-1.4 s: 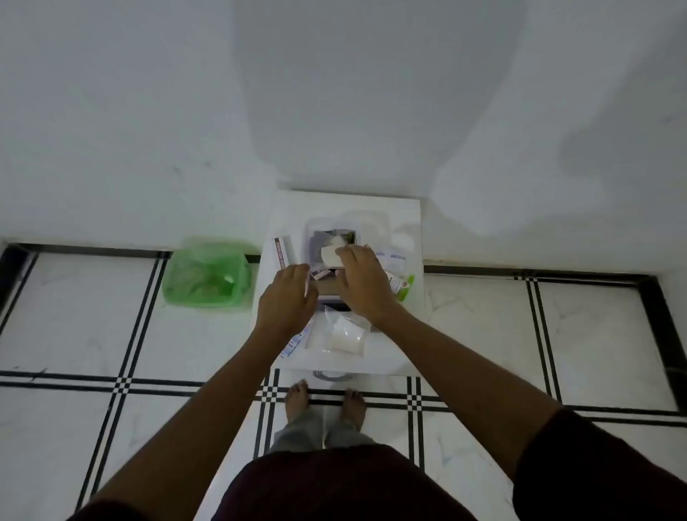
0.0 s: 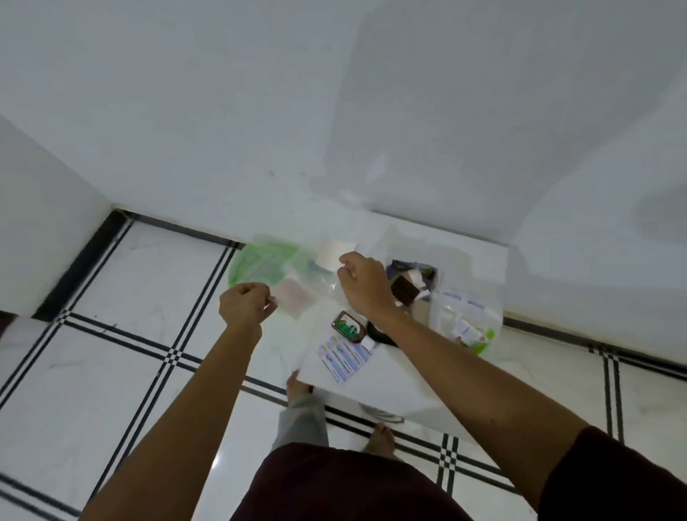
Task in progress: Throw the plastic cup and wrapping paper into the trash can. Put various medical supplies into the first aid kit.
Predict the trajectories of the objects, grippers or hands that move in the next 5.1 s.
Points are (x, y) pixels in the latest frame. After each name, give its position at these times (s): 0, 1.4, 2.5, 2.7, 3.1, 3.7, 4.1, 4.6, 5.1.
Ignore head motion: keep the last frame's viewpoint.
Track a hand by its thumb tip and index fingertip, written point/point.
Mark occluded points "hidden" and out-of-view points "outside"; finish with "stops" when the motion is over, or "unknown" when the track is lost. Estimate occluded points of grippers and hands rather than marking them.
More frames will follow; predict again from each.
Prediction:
clear plastic cup: (334, 256) (278, 283) stops
slim white and red medicine box: (353, 274) (353, 274) (353, 274) (353, 274) (353, 274) (352, 284) (352, 268) (390, 272) (395, 278)
white and green tube: (472, 336) (472, 336) (472, 336) (472, 336) (465, 331) (456, 323) (467, 299) (410, 262) (411, 270)
left hand: (267, 296)/(268, 293) (245, 263)/(245, 260) (377, 293)/(378, 283) (379, 284)/(382, 273) (359, 296)/(360, 262) (356, 302)/(359, 259) (356, 291)/(352, 241) (390, 295)/(403, 240) (395, 305)/(403, 251)
right hand: (345, 270)/(342, 269) (273, 264)/(275, 260) (422, 292)/(421, 284) (432, 291)/(433, 282) (457, 321)/(460, 301) (458, 334)/(462, 313) (461, 310)/(474, 288) (410, 272)/(410, 251) (409, 284)/(414, 260)

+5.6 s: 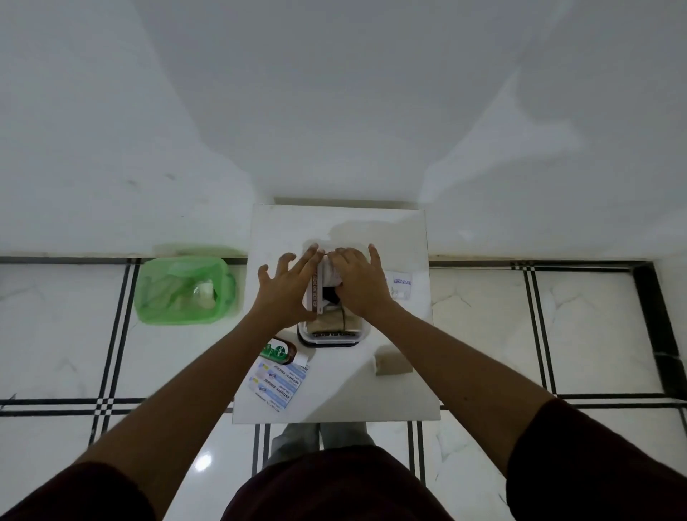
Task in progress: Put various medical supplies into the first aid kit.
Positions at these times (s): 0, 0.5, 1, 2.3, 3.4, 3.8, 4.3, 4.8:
white and green tube: (333, 272) (348, 273) stops
brown bottle with green label: (279, 350) (279, 350) (285, 354) (332, 328) stops
tan bandage roll: (393, 363) (393, 363) (388, 358) (341, 299) (343, 302) (343, 302) (343, 302) hidden
blue and white adhesive bandage strip: (277, 382) (277, 382) (277, 382) (277, 382) (277, 382) (276, 390) (258, 335) (289, 281)
white and silver medicine packet: (397, 285) (397, 285) (397, 285) (397, 285) (383, 284) (384, 293) (395, 284) (339, 300)
left hand: (321, 315)/(318, 250) (280, 369)/(277, 330) (269, 386)/(281, 352) (326, 339)/(331, 315) (286, 377)/(277, 328) (277, 376)/(273, 361) (238, 338)/(235, 340) (273, 278)/(267, 278)
right hand: (336, 283)/(334, 257) (381, 334)/(377, 308) (392, 379)/(380, 359) (343, 303)/(338, 289) (387, 304)/(391, 271) (377, 310)/(393, 283) (400, 278)/(404, 285) (348, 313)/(351, 311)

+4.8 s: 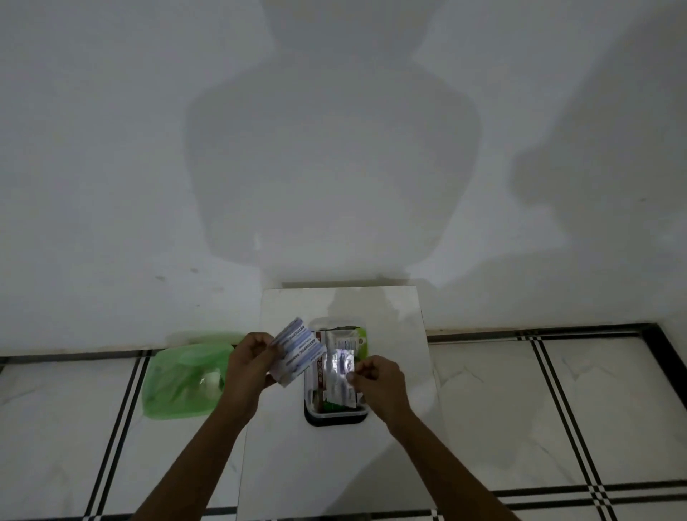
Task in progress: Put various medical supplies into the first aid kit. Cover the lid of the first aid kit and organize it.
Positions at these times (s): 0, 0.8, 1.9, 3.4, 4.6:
blue and white adhesive bandage strip: (295, 351) (337, 389) (339, 381) hidden hidden
black lid with first aid label: (336, 420) (336, 420) (336, 420) (344, 362) (332, 365)
left hand: (281, 349)/(277, 348) (331, 370)/(336, 361) (311, 370)/(296, 349) (298, 372)/(298, 355) (304, 387)/(303, 378)
right hand: (351, 380)/(353, 377) (344, 395)/(347, 380) (368, 367)/(375, 354) (308, 382)/(314, 365) (365, 370)/(370, 372)

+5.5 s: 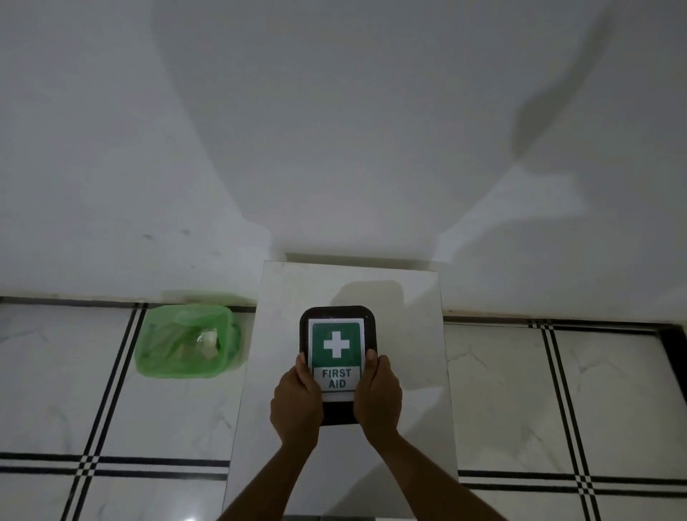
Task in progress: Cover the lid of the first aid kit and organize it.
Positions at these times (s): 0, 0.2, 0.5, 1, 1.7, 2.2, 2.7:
clear plastic first aid box: hidden hidden hidden hidden hidden (328, 401) (330, 454)
left hand: (300, 361)/(309, 378) (302, 349)/(285, 333) (330, 345)/(312, 313) (333, 344)/(314, 312) (335, 343)/(311, 311) (328, 348)/(310, 314) (326, 364)/(311, 328)
right hand: (372, 357)/(365, 373) (374, 348)/(375, 344) (348, 355)/(370, 316) (361, 314)/(363, 319) (365, 306)/(364, 319) (356, 330)/(373, 306) (345, 360)/(367, 330)

